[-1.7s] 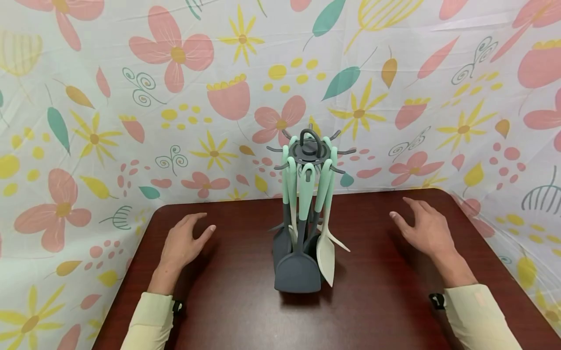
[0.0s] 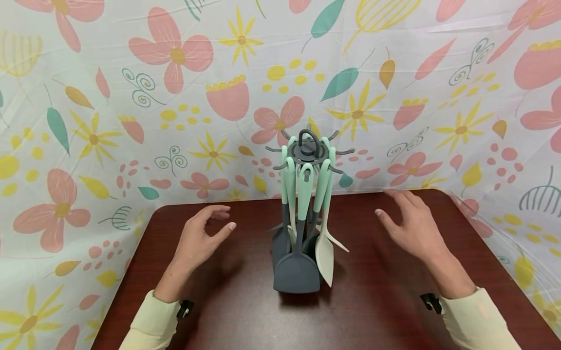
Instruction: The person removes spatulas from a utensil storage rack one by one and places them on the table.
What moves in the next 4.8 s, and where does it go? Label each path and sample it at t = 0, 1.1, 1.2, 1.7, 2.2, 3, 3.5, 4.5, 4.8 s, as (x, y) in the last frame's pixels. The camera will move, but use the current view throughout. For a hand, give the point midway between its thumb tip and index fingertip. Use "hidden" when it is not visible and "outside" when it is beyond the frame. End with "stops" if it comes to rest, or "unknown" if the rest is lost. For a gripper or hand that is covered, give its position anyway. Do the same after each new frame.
left hand: (241, 216) (256, 220) (257, 219) (266, 223) (277, 227) (298, 230) (304, 227) (311, 220) (310, 220)
right hand: (390, 201) (379, 200) (377, 201) (371, 204) (365, 204) (348, 214) (340, 215) (334, 221) (334, 220)

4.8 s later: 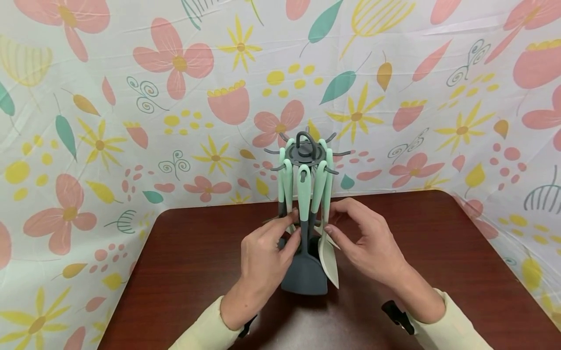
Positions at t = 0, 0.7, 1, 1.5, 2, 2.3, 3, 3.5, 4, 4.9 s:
cream spatula with mint handle: (325, 227) (325, 226) (324, 226) (325, 226) (326, 226) (328, 226) (331, 227) (334, 229) (338, 231) (345, 233)
right hand: (333, 221) (331, 221) (331, 221) (331, 220) (333, 220) (335, 219) (338, 221) (342, 223) (346, 225) (353, 229)

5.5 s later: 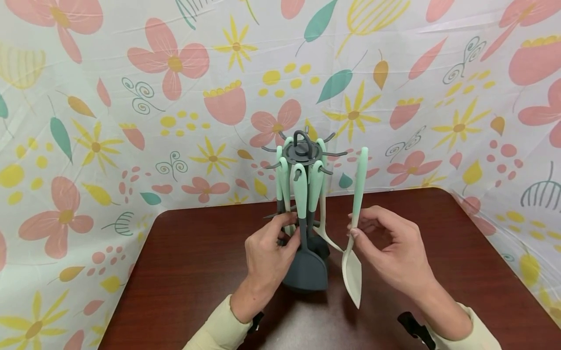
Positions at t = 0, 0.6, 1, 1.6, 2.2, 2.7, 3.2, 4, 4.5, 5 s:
cream spatula with mint handle: (353, 232) (359, 233) (362, 234) (364, 236) (368, 241) (367, 247) (366, 254) (367, 261) (368, 265) (369, 267)
right hand: (361, 227) (366, 225) (370, 224) (372, 224) (373, 229) (373, 232) (372, 237) (373, 243) (374, 247) (374, 250)

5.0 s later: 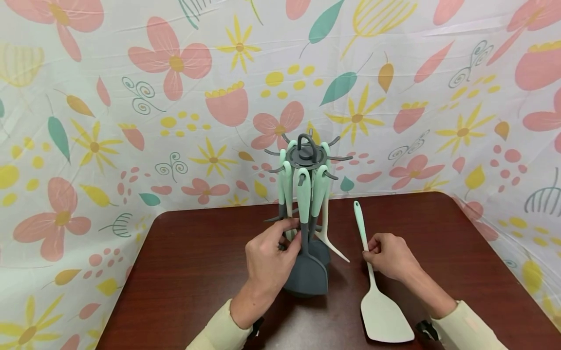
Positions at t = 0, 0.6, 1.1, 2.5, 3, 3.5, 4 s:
right hand: (375, 254) (375, 256) (375, 258) (377, 261) (376, 262) (376, 264) (372, 241)

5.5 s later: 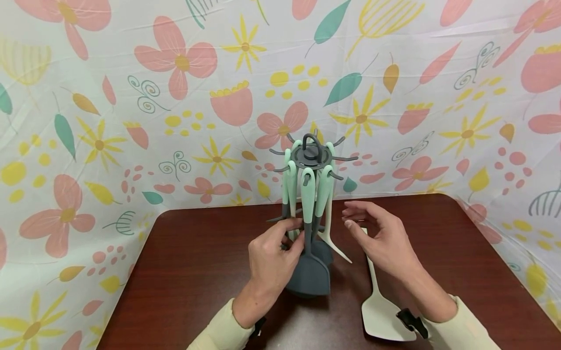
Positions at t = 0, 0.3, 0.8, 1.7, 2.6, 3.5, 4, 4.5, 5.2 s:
right hand: (353, 215) (348, 211) (340, 206) (336, 211) (335, 211) (338, 210) (340, 208) stops

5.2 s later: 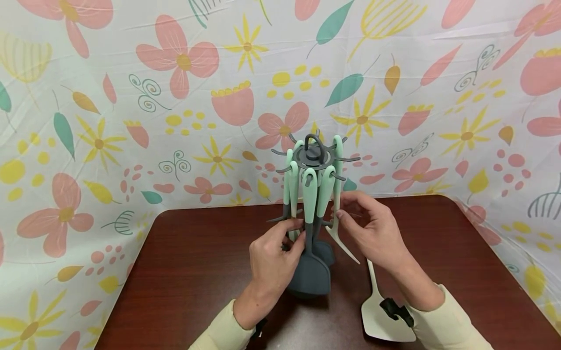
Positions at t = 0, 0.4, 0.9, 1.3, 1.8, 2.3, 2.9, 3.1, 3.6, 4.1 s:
cream spatula with mint handle: (337, 212) (341, 210) (344, 209) (346, 209) (350, 210) (357, 212) (365, 214) (368, 217) (370, 223) (372, 233)
right hand: (345, 207) (349, 205) (351, 204) (355, 205) (359, 206) (366, 208) (373, 211) (375, 212) (378, 216) (380, 223)

